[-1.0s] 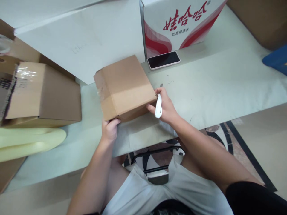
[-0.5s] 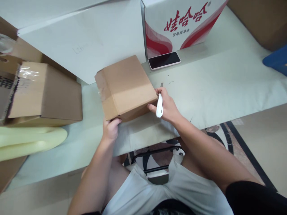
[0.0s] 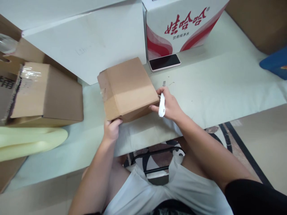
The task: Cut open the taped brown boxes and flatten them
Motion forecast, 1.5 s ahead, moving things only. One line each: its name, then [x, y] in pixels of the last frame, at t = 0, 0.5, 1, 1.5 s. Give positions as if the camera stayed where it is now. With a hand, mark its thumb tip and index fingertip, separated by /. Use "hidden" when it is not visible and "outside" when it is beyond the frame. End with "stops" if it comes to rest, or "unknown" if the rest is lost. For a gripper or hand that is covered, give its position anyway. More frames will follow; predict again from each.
brown cardboard box: [128, 90] [124, 88] [126, 88] [128, 101]
white utility knife: [162, 103] [163, 102] [171, 102] [181, 95]
left hand: [121, 120]/[120, 115] [114, 119]/[112, 108] [119, 120]/[115, 117] [132, 139]/[132, 126]
right hand: [149, 108]/[157, 96] [148, 105]/[157, 95] [156, 96]/[165, 93] [171, 85]/[171, 91]

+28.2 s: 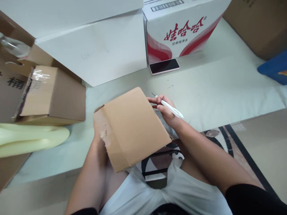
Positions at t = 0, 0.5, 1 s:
brown cardboard box: [131, 128] [118, 117] [118, 116]

